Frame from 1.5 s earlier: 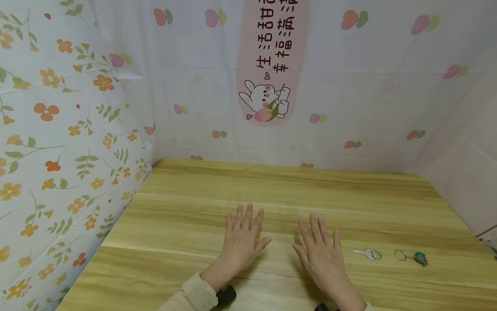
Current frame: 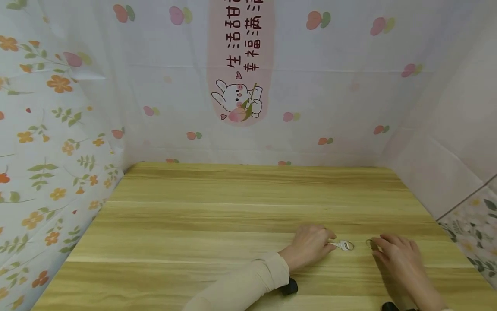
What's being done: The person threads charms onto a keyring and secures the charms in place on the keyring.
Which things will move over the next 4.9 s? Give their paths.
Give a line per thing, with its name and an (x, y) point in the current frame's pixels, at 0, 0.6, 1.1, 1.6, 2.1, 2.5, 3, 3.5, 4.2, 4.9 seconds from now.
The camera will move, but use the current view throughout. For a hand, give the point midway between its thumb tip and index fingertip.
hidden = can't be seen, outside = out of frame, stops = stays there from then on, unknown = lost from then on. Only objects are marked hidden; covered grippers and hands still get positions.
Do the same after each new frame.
silver key on a ring: (342, 245) (347, 245) (348, 245) (348, 247) (344, 249) (345, 255) (338, 249) (310, 239) (302, 238) (300, 240)
teal charm keychain: (373, 244) (372, 244) (369, 244) (368, 243) (369, 243) (366, 241) (348, 242) (328, 239) (307, 250) (302, 252)
left hand: (339, 245) (353, 243) (356, 246) (353, 250) (348, 249) (348, 248) (339, 243) (317, 232) (305, 233) (302, 235)
right hand: (376, 247) (376, 249) (375, 250) (376, 250) (377, 250) (374, 245) (363, 233) (336, 225) (313, 233) (311, 238)

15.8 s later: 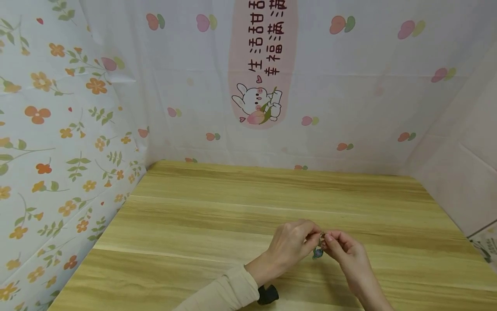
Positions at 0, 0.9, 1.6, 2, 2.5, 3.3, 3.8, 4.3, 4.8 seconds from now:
silver key on a ring: (320, 244) (315, 250) (313, 254) (313, 254) (316, 254) (316, 256) (312, 256) stops
teal charm keychain: (318, 252) (327, 263) (327, 258) (327, 257) (327, 255) (331, 252) stops
left hand: (322, 236) (320, 245) (320, 248) (321, 251) (320, 251) (319, 257) stops
right hand: (326, 237) (323, 242) (323, 243) (325, 244) (325, 245) (323, 248) stops

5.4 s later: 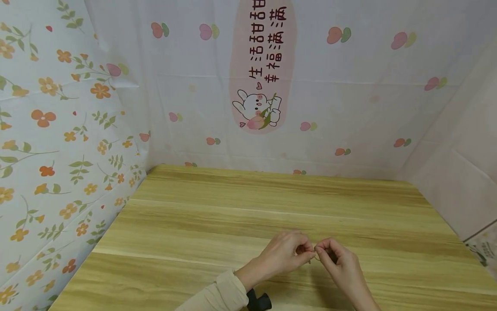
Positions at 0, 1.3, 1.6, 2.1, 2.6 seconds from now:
silver key on a ring: (310, 259) (307, 257) (310, 255) (298, 243) (293, 239)
teal charm keychain: (330, 254) (327, 253) (321, 256) (317, 248) (320, 247)
left hand: (315, 258) (315, 255) (316, 248) (302, 234) (294, 236)

